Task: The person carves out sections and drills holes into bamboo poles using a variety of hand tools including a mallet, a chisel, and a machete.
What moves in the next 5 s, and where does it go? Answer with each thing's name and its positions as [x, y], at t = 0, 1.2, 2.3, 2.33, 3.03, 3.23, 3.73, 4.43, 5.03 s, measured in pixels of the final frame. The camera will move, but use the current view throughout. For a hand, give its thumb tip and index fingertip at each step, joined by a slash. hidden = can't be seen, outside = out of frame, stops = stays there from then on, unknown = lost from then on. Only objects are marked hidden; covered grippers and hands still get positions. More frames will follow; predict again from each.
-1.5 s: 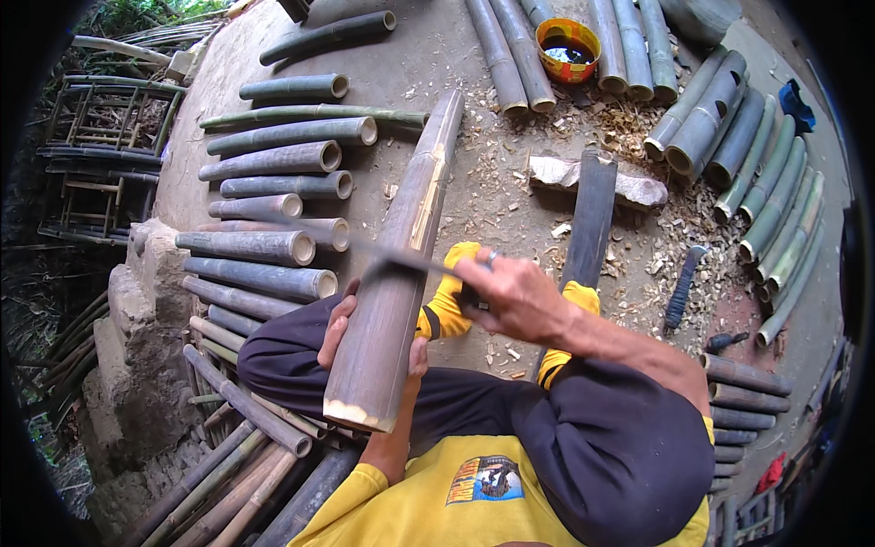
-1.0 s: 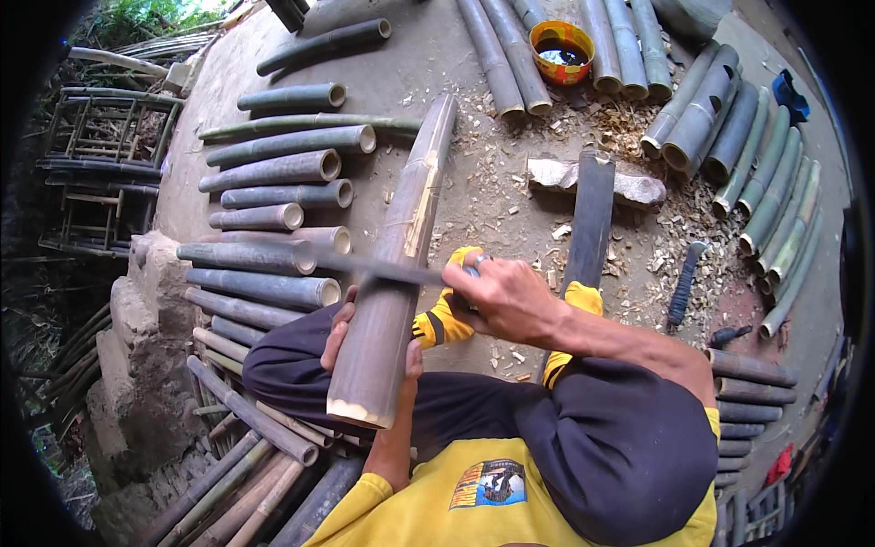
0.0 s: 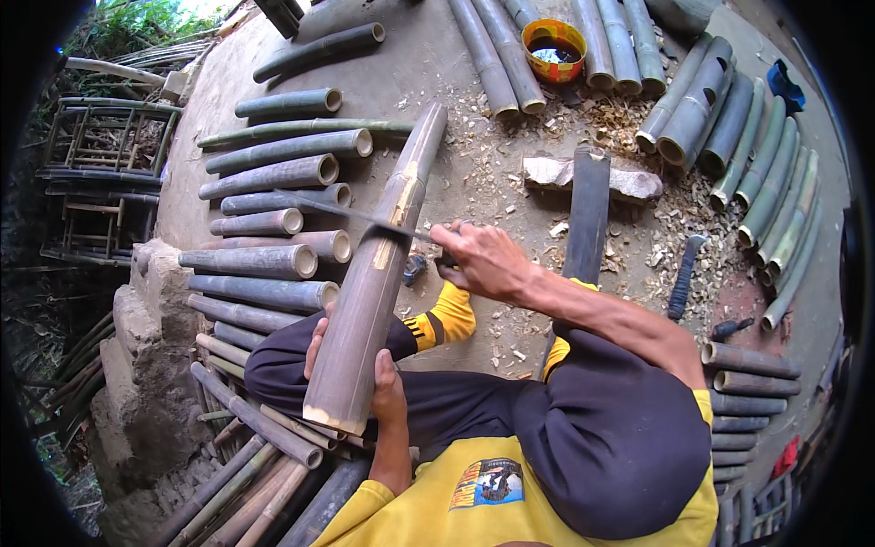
shaved grey-brown bamboo pole: [381, 260] [315, 111] [573, 158] [573, 155] [599, 151] [595, 154] [532, 157] [441, 99] [441, 99]
machete: [380, 223] [613, 181] [621, 158] [621, 158] [650, 187] [630, 199] [647, 234] [675, 238] [538, 59]
left hand: [383, 347]/[315, 339] [306, 99]/[295, 60] [617, 190]/[582, 83] [618, 188]/[581, 80] [655, 188]/[603, 84] [650, 188]/[598, 85] [628, 168]/[595, 76] [572, 171]/[550, 141] [512, 74]/[501, 63]
right hand: [443, 268]/[439, 243] [601, 246]/[615, 238] [598, 211]/[614, 193] [597, 211]/[614, 194] [696, 219]/[695, 202] [688, 219]/[686, 204] [693, 253]/[689, 241] [655, 251]/[688, 210] [615, 379]/[648, 363]

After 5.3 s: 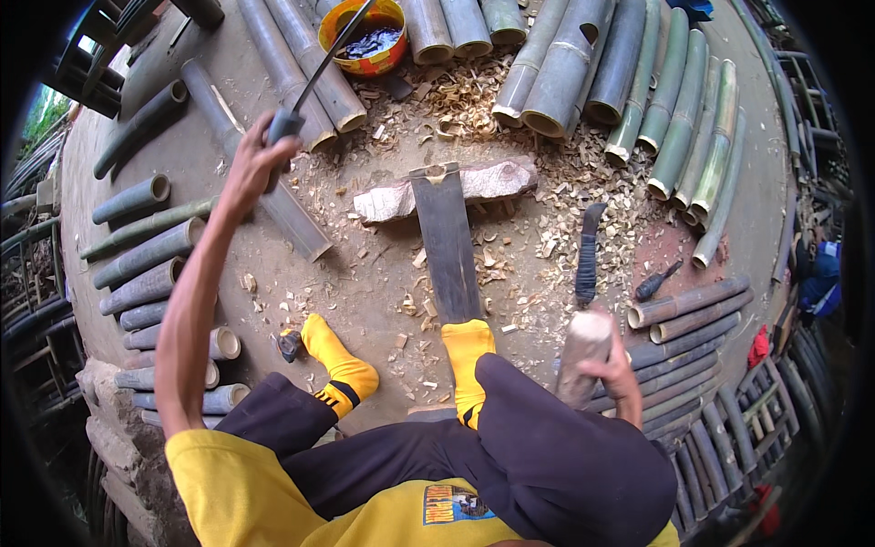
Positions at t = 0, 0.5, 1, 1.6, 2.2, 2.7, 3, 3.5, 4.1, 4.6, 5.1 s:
machete: [314, 78] [372, 192] [378, 205] [375, 204] [373, 195] [372, 194] [369, 207] [361, 193] [361, 205] [357, 199] [361, 209]
wooden log mallet: [584, 358] [528, 244] [506, 219] [506, 218] [477, 153] [469, 192] [461, 191] [480, 156] [532, 272] [547, 267] [477, 210]
left hand: [298, 140]/[293, 120] [320, 210]/[310, 205] [328, 202]/[305, 210] [327, 204]/[307, 209] [340, 196]/[317, 200] [339, 201]/[312, 205] [340, 208]/[312, 214] [337, 202]/[312, 206] [296, 179]/[253, 169] [309, 231]/[307, 202] [306, 237]/[305, 220]
right hand: [574, 374]/[585, 321] [515, 281]/[551, 219] [495, 261]/[532, 193] [497, 261]/[532, 190] [495, 191]/[521, 137] [475, 225]/[491, 160] [476, 240]/[496, 165] [474, 219]/[506, 149] [522, 310]/[553, 266] [536, 310]/[571, 252] [491, 263]/[502, 196]

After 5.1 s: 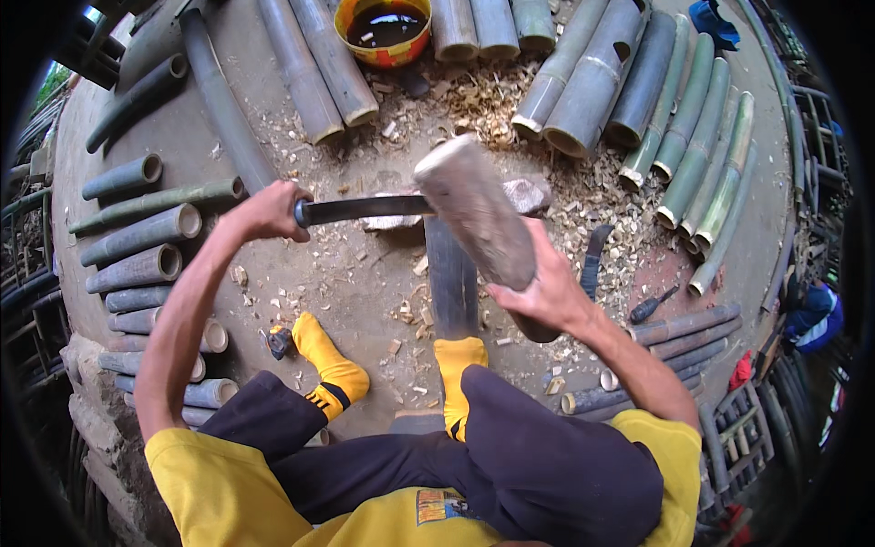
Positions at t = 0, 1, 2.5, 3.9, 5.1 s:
machete: [358, 208] [371, 258] [364, 228] [362, 202] [363, 202]
wooden log mallet: [488, 232] [515, 292] [469, 263] [519, 231] [513, 219]
left hand: [301, 240]/[300, 220] [309, 272]/[304, 260] [304, 236]/[308, 226] [297, 222]/[290, 205] [302, 217]/[294, 204]
right hand: [497, 287]/[513, 218] [502, 330]/[541, 283] [492, 328]/[472, 306] [510, 269]/[550, 190] [508, 256]/[541, 179]

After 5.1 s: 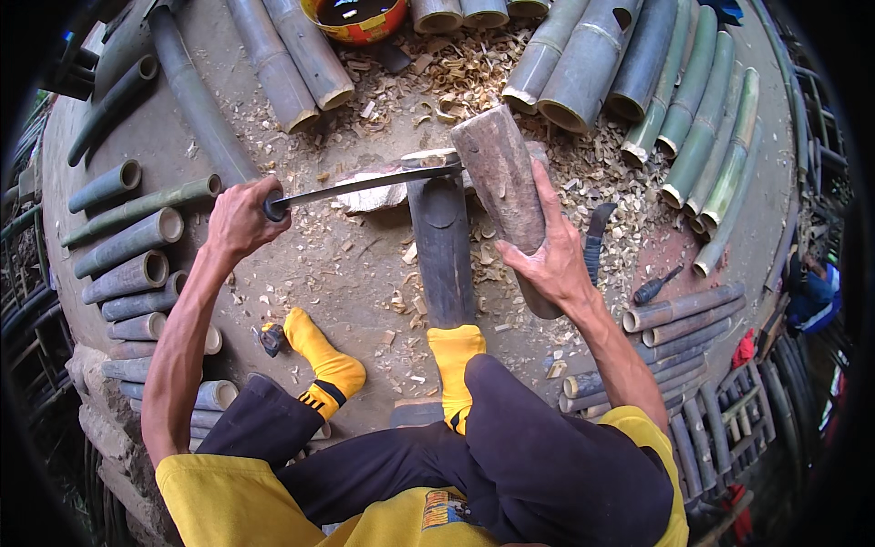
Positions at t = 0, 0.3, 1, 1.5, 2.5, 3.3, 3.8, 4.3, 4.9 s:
machete: [349, 187] [346, 189] [348, 182] [345, 190] [372, 296] [357, 234] [354, 233] [352, 227] [310, 146]
wooden log mallet: [509, 205] [509, 200] [464, 177] [461, 190] [577, 238] [482, 319] [453, 336] [482, 238] [604, 182]
left hand: [281, 212]/[272, 200] [277, 215]/[268, 203] [292, 203]/[287, 191] [284, 214]/[283, 202] [319, 284]/[322, 277] [283, 244]/[280, 230] [279, 241]/[280, 227] [283, 238]/[283, 225] [290, 185]/[290, 172]
right hand: [503, 245]/[538, 161] [509, 249]/[551, 148] [495, 205]/[531, 90] [459, 230]/[469, 114] [558, 259]/[602, 203] [513, 312]/[515, 268] [498, 311]/[478, 285] [507, 270]/[483, 237] [579, 213]/[625, 155]

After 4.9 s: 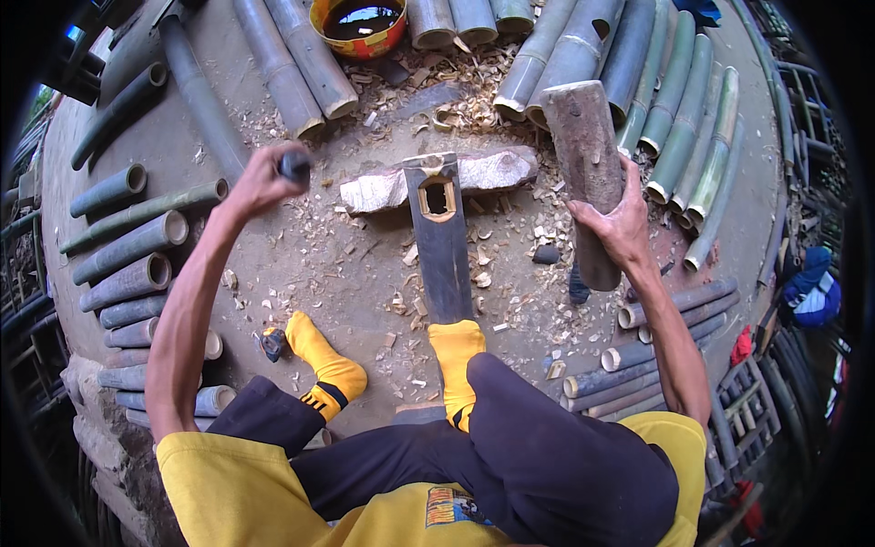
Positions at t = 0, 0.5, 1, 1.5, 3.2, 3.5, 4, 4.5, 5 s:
machete: [321, 150] [360, 195] [363, 194] [381, 246] [362, 200] [347, 262] [358, 183] [378, 223] [357, 218]
wooden log mallet: [591, 178] [523, 229] [544, 221] [559, 247] [538, 221] [538, 252] [514, 294] [517, 338] [517, 338]
small dark bamboo offcut: [547, 254] [547, 254] [547, 254] [547, 254] [547, 254] [547, 254] [547, 254] [541, 243] outside
left hand: [302, 185]/[301, 175] [305, 222]/[298, 206] [300, 225]/[293, 219] [313, 252]/[310, 237] [303, 226]/[297, 215] [299, 239]/[295, 235] [339, 262]/[330, 256] [430, 265]/[420, 263] [403, 259]/[391, 257]
right hand: [570, 206]/[609, 152] [524, 247]/[541, 157] [527, 259]/[558, 177] [541, 270]/[584, 202] [528, 257]/[559, 172] [528, 284]/[558, 202] [500, 332]/[533, 285] [531, 256]/[534, 238] outside

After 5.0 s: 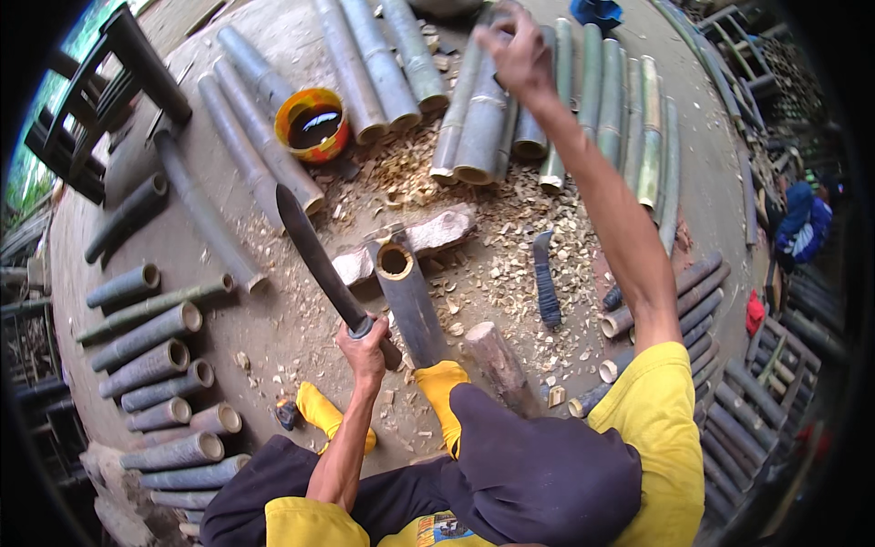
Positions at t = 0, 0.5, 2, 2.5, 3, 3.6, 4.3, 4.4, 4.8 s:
machete: [332, 283] [293, 295] [594, 286] stops
carving knife with black wrapped handle: [545, 280] [545, 280] [545, 280] [555, 273] [506, 289] [497, 307] [539, 329] [538, 333] [480, 347]
left hand: [382, 318]/[372, 318] [353, 327]/[345, 330] [443, 363]/[440, 346] [464, 419]/[459, 402] outside [281, 528]/[278, 514] [227, 542]/[216, 522] outside/[271, 536] outside
right hand: [474, 31]/[499, 13] [363, 181]/[361, 173] [559, 314]/[592, 299] [541, 293]/[548, 290] [483, 318]/[494, 306] [481, 327]/[494, 321] [519, 359]/[531, 345] [517, 364]/[529, 350] [463, 391]/[473, 371]

